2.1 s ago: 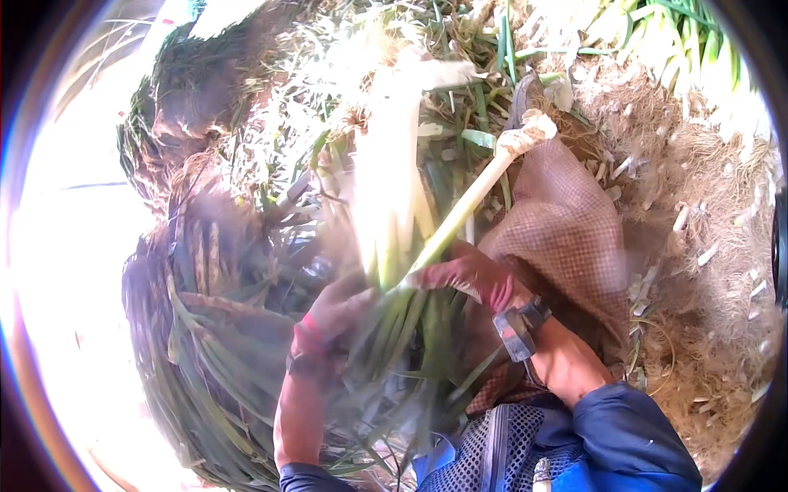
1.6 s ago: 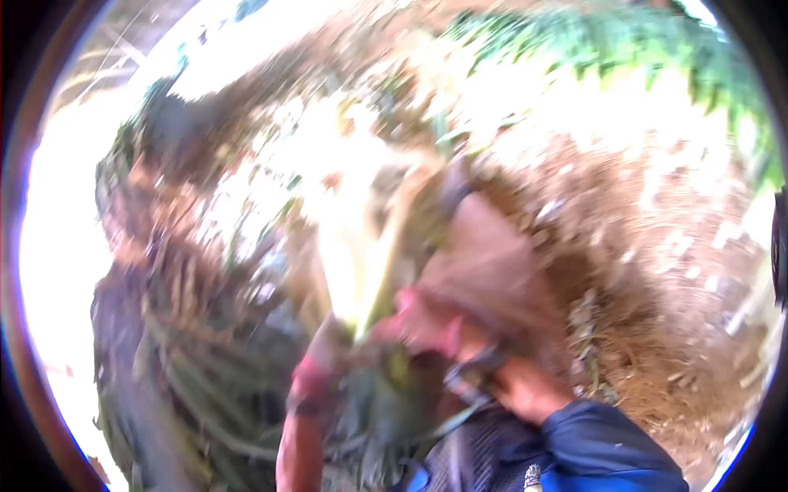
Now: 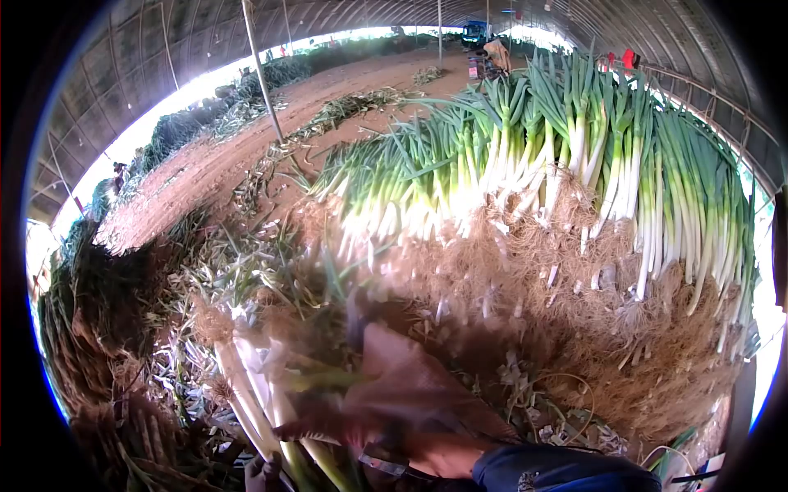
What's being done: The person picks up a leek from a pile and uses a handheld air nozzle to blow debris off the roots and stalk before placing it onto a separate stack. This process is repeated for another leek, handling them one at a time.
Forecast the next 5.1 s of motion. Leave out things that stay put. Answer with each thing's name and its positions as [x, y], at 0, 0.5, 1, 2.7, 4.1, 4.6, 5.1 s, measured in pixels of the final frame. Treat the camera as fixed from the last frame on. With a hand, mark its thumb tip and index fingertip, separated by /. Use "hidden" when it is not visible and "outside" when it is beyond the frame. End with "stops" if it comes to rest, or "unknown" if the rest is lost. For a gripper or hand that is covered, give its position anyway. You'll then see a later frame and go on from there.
bunch of leeks: [276, 437] [282, 414] [279, 435] [256, 468] [263, 461] [264, 454] [282, 449]
left hand: [280, 458]/[283, 452] [320, 443]/[280, 410] [284, 436]/[273, 413] [282, 489]/[272, 474] [283, 472]/[265, 456] [284, 463]/[273, 455] [301, 459]/[279, 452]
right hand: [271, 430]/[266, 415] [273, 418]/[278, 400] [269, 425]/[262, 422] [252, 302]/[259, 302] [246, 315]/[260, 302] [274, 308]/[280, 306] [240, 365]/[248, 359]

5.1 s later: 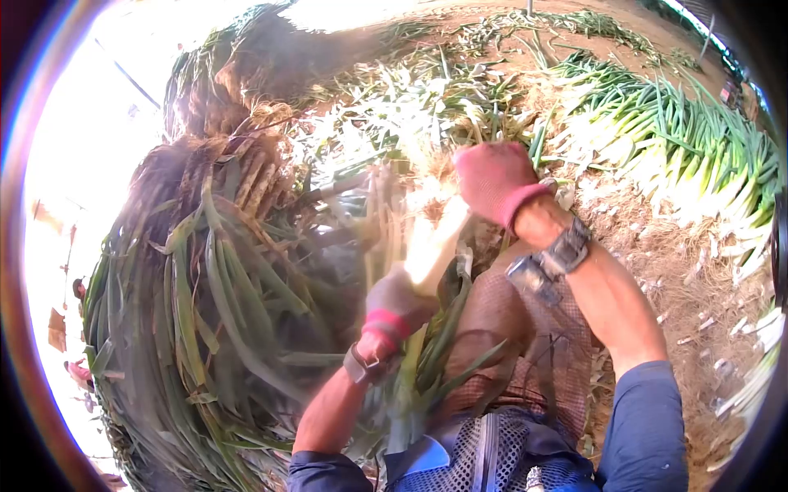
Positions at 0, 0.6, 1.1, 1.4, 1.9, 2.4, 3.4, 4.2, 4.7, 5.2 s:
bunch of leeks: [421, 273] [424, 296] [442, 304] [455, 208] [540, 102] [558, 132] [608, 190] [626, 216] [627, 224] [624, 217]
left hand: [432, 297]/[412, 273] [445, 324]/[440, 294] [447, 340]/[461, 297] [378, 298]/[361, 248] [447, 236]/[427, 203] [435, 243]/[420, 243] [551, 231]/[548, 216] [598, 223]/[597, 215] [565, 227]/[580, 212] [537, 288]/[533, 291]
right hand: [469, 162]/[481, 162] [471, 229]/[429, 230] [470, 241]/[461, 226] [586, 71]/[575, 63] [716, 68]/[718, 60] [732, 87]/[734, 80] [722, 194]/[714, 184] [734, 217]/[722, 205] [728, 240]/[711, 208] [728, 224]/[710, 193]

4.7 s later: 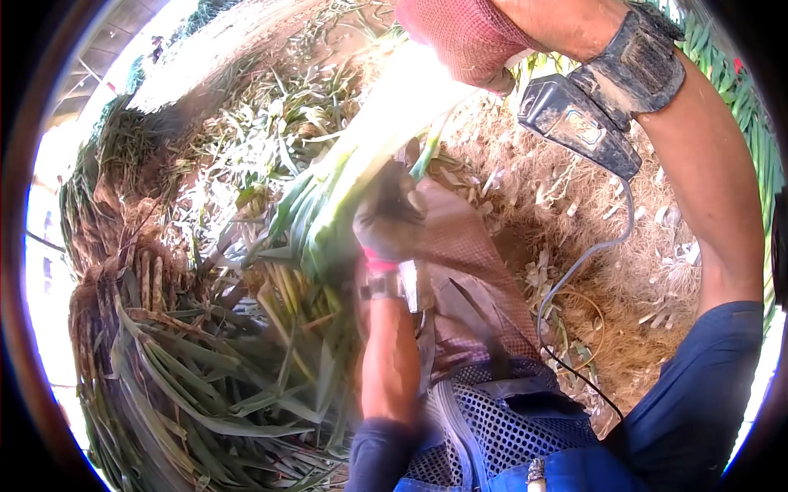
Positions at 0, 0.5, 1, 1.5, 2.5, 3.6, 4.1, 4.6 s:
bunch of leeks: [367, 148] [362, 143] [341, 143] [435, 188] hidden hidden hidden hidden
bunch of leeks: hidden hidden hidden hidden hidden [298, 275] [298, 275] [343, 249]
left hand: [370, 181]/[382, 158] [407, 245]/[408, 250] [302, 322]/[290, 317] [365, 188]/[389, 173] [721, 120]/[693, 74] [346, 275]/[343, 268] [384, 278]/[371, 280] [349, 255]/[339, 246]
right hand: [522, 78]/[484, 62] [508, 61]/[473, 48] [481, 46]/[458, 31] [447, 16]/[458, 2] [716, 88]/[714, 90] [601, 90]/[604, 87] [419, 218]/[425, 211] [337, 240]/[349, 248]

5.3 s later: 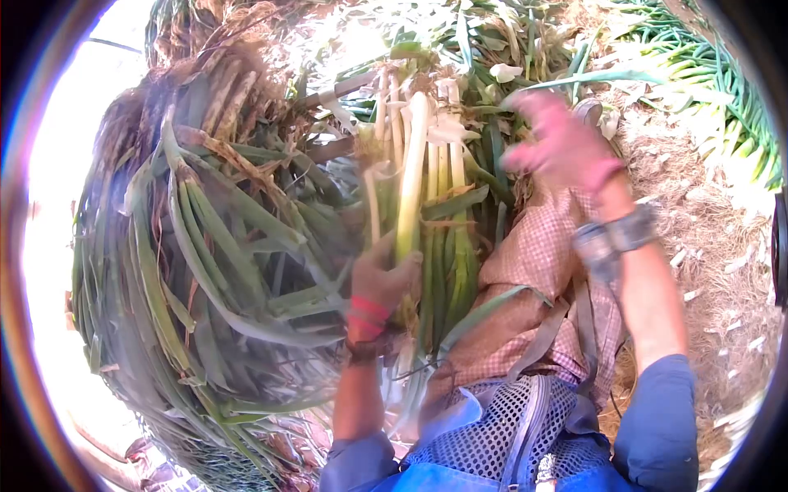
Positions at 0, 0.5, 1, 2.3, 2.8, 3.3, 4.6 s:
bunch of leeks: [405, 240] [399, 243] [409, 236] [450, 196] [456, 204] [459, 196] [455, 202]
left hand: [415, 252]/[406, 227] [406, 251]/[399, 235] [415, 243]/[404, 226] [460, 202]/[442, 173] [377, 229]/[367, 222] [426, 165]/[397, 149] [432, 173]/[442, 179]
right hand: [510, 146]/[521, 91] [523, 257]/[529, 249] [508, 156]/[512, 153] [465, 162]/[455, 155] [465, 159]/[455, 154] [474, 153]/[458, 149] [479, 144]/[459, 135]

